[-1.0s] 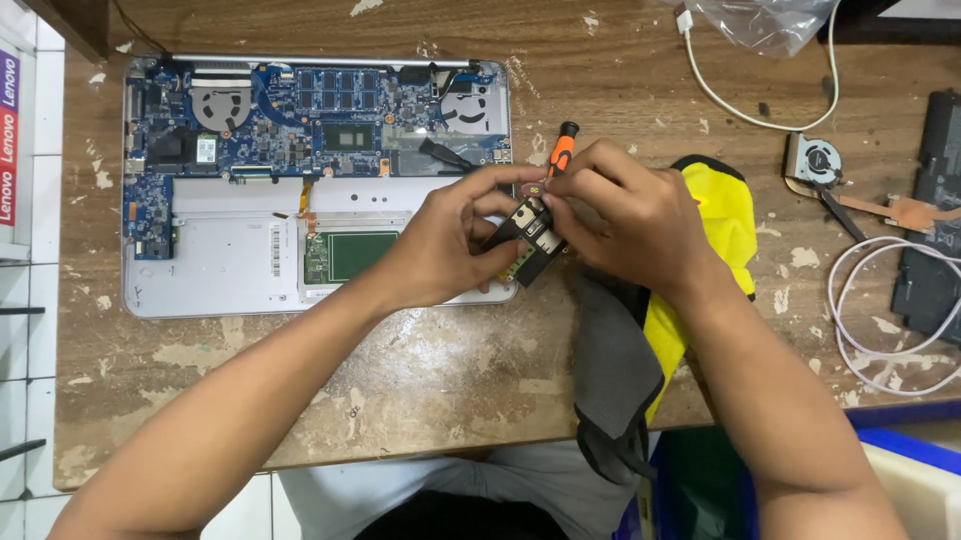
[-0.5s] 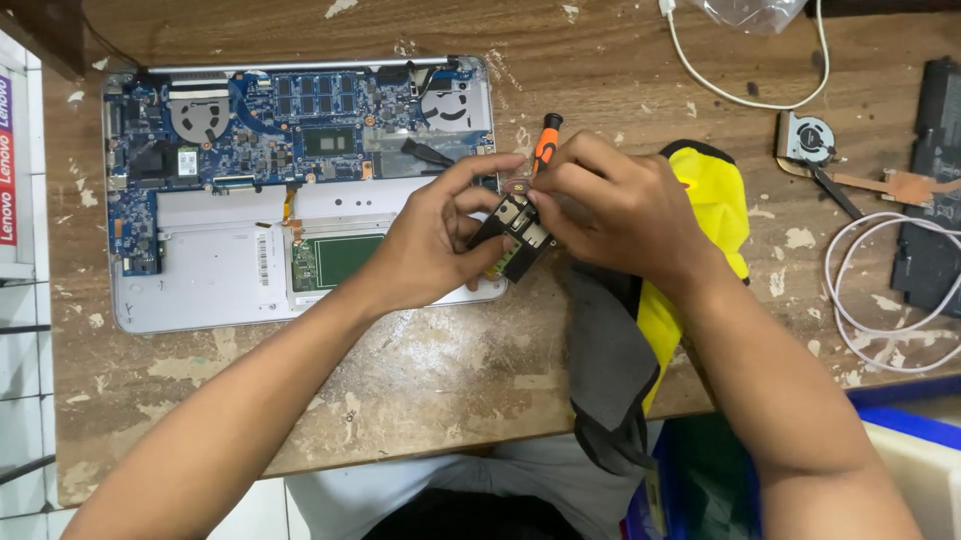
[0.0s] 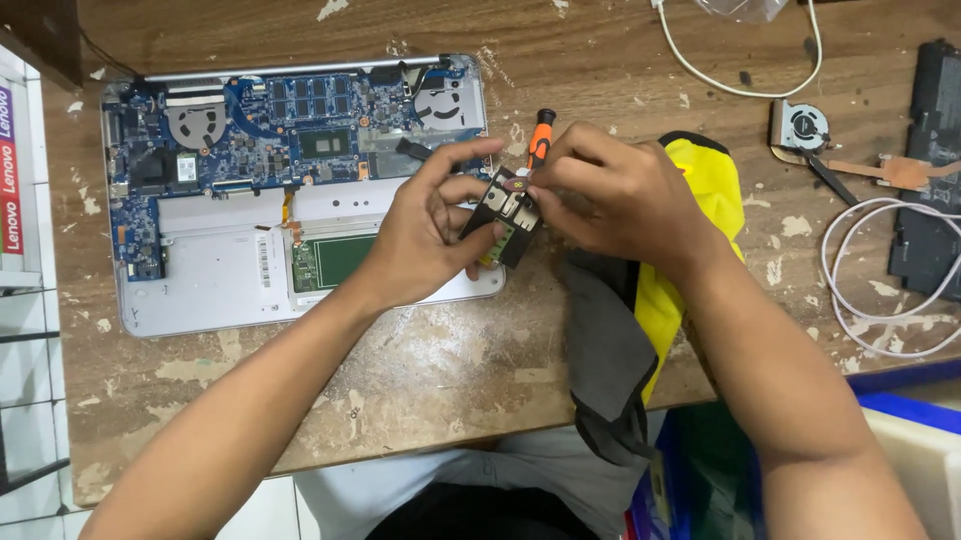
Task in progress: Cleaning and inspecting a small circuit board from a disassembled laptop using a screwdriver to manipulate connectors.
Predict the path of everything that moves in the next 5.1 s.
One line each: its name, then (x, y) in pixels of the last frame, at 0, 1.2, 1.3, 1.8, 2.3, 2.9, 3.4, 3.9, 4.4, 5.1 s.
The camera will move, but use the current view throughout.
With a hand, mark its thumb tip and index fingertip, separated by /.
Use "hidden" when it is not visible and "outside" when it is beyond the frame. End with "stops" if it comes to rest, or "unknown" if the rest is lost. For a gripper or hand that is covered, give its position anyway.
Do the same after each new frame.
thin yellow-handled brush: (522, 185) (506, 192) (505, 189) (502, 211) (521, 180) (523, 177) (517, 197) (545, 184) (538, 179) (561, 171)
left hand: (500, 233)/(502, 143) (507, 252)/(513, 155) (507, 253)/(514, 157) (508, 243)/(511, 148) (504, 242)/(510, 159) (503, 238)/(508, 160) (497, 227)/(498, 153) (497, 234)/(504, 157) (504, 237)/(514, 162) (503, 227)/(497, 162)
right hand: (537, 187)/(548, 194) (520, 192)/(522, 200) (521, 189)/(522, 197) (521, 209)/(528, 218) (539, 177)/(537, 184) (533, 174)/(529, 182) (523, 198)/(523, 202) (528, 185)/(530, 187) (532, 177)/(530, 181) (540, 173)/(545, 169)

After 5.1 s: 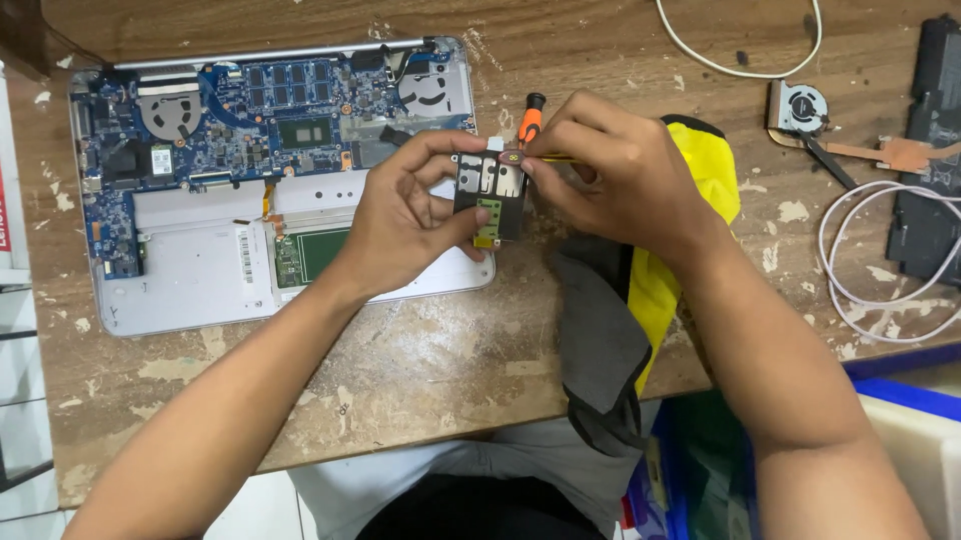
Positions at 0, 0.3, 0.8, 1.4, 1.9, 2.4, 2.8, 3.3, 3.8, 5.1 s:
small black circuit board module: (490, 195) (486, 195) (483, 188) (479, 184) (476, 180) (490, 192) (491, 196) (488, 194) (491, 189) (493, 182)
thin yellow-handled brush: (550, 159) (553, 157) (557, 154) (548, 167) (539, 186) (504, 198) (493, 199) (492, 205) (512, 202) (523, 187)
left hand: (491, 218)/(483, 150) (487, 214)/(478, 148) (483, 208)/(472, 144) (479, 201)/(464, 139) (477, 196)/(462, 134) (495, 229)/(495, 141) (480, 234)/(498, 137) (456, 236)/(492, 137) (453, 228)/(486, 139) (466, 214)/(479, 134)
right hand: (527, 161)/(533, 157) (531, 159)/(535, 154) (531, 155)/(538, 151) (524, 172)/(533, 167) (519, 192)/(529, 187) (505, 197)/(515, 196) (501, 195)/(509, 198) (502, 207)/(506, 211) (501, 204)/(508, 203) (513, 195)/(514, 189)

